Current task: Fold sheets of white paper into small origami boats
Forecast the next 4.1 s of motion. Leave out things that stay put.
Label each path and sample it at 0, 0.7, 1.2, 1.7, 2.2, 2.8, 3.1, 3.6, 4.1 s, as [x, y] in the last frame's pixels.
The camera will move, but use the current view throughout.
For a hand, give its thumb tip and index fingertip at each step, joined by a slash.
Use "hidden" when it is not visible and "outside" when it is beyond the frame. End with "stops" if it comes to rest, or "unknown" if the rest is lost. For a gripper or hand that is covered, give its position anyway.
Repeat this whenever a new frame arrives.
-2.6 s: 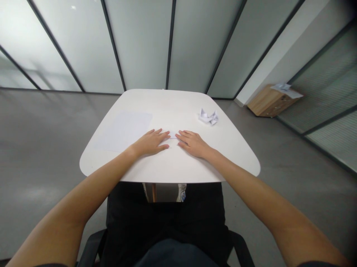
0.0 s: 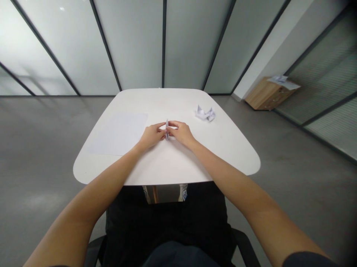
right hand: [167, 128]/[165, 124] [170, 124]/[166, 123] [169, 127]/[167, 125] [167, 129]/[167, 126] [167, 127]/[170, 128] [169, 127]/[171, 128] [168, 128]/[170, 128] [169, 129]/[172, 131] [169, 127]/[171, 128]

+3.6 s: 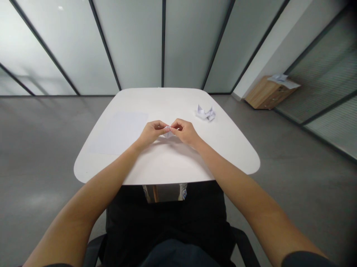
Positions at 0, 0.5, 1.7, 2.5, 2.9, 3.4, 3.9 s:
left hand: [171, 129]/[168, 129] [170, 125]/[169, 125] [164, 120]/[164, 121] [169, 127]/[163, 125] [165, 130]/[166, 127] [165, 130]/[167, 129] [168, 132]/[165, 129]
right hand: [168, 129]/[172, 131] [169, 126]/[170, 127] [172, 121]/[173, 123] [174, 121]/[175, 121] [172, 124]/[169, 125] [172, 126]/[170, 126] [175, 123]/[175, 122]

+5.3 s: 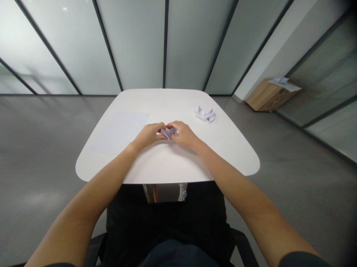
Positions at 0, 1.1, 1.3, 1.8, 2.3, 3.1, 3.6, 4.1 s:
left hand: [167, 139]/[166, 133] [167, 140]/[164, 139] [165, 140]/[162, 138] [164, 139]/[161, 138] [163, 140]/[160, 138] [164, 130]/[158, 125] [168, 132]/[163, 120] [169, 132]/[165, 124]
right hand: [171, 135]/[166, 130] [169, 137]/[167, 136] [171, 136]/[167, 135] [173, 133]/[172, 134] [176, 138]/[176, 135] [175, 130]/[179, 127] [173, 129]/[176, 128] [169, 132]/[172, 127]

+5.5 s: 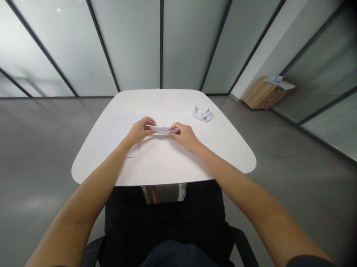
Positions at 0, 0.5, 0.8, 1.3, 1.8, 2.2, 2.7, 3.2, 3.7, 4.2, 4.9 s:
white origami paper boat: [163, 131] [162, 132] [163, 134] [163, 133] [162, 133] [175, 118] [190, 110] stops
white sheet of paper: [116, 135] [116, 135] [116, 135] [116, 135] [116, 135] [116, 135] [116, 135] [116, 135] [120, 135] [131, 135] [156, 139]
left hand: [157, 133]/[155, 125] [153, 132]/[153, 132] [157, 134]/[156, 133] [154, 133]/[154, 133] [152, 128]/[153, 123] [146, 124]/[147, 123] [149, 130]/[151, 129] [145, 127]/[148, 126] [125, 125]/[122, 121] [136, 128]/[127, 129] [155, 134]/[146, 132]
right hand: [170, 134]/[169, 131] [176, 134]/[173, 135] [173, 132]/[170, 134] [175, 132]/[172, 133] [176, 134]/[173, 134] [186, 122]/[183, 123] [197, 117]/[195, 116] [188, 119]/[187, 118] [178, 128]/[176, 129] [178, 129]/[176, 130] [169, 133]/[172, 132]

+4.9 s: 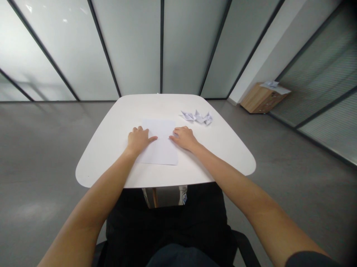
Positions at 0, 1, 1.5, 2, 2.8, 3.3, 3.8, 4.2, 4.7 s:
white sheet of paper: [158, 142] [165, 143] [165, 134] [166, 131] [167, 127] [166, 128] [167, 128] [166, 130] [166, 138]
left hand: [157, 137]/[148, 135] [149, 132]/[147, 125] [151, 127]/[148, 124] [151, 132]/[147, 129] [152, 130]/[147, 127] [150, 130]/[148, 129] [149, 129]/[149, 125] [148, 129]/[147, 127] [148, 129]/[149, 128]
right hand: [170, 137]/[173, 136] [173, 135]/[173, 133] [179, 129]/[179, 127] [180, 128]/[183, 128] [181, 128]/[184, 127] [181, 129]/[184, 128] [184, 128]/[185, 123] [184, 128]/[184, 124] [184, 127]/[185, 126]

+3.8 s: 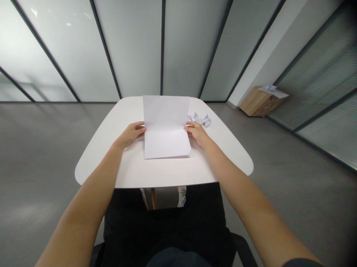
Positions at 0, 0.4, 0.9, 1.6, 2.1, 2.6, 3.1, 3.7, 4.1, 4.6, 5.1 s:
white sheet of paper: [166, 129] [165, 130] [165, 139] [167, 141] [168, 149] [165, 131] [162, 145] stops
left hand: [148, 130]/[149, 126] [147, 129]/[147, 128] [148, 130]/[148, 128] [153, 133]/[149, 134] [153, 147]/[158, 142] [154, 136]/[154, 132] [161, 132]/[161, 130] [163, 134]/[158, 127] stops
right hand: [183, 129]/[184, 125] [183, 129]/[183, 126] [183, 129]/[184, 128] [184, 130]/[180, 128] [179, 128]/[177, 126] [180, 123]/[181, 126] [171, 134]/[174, 133] [175, 127]/[179, 130] [176, 127]/[179, 129] [178, 125]/[180, 126] [178, 126]/[180, 126]

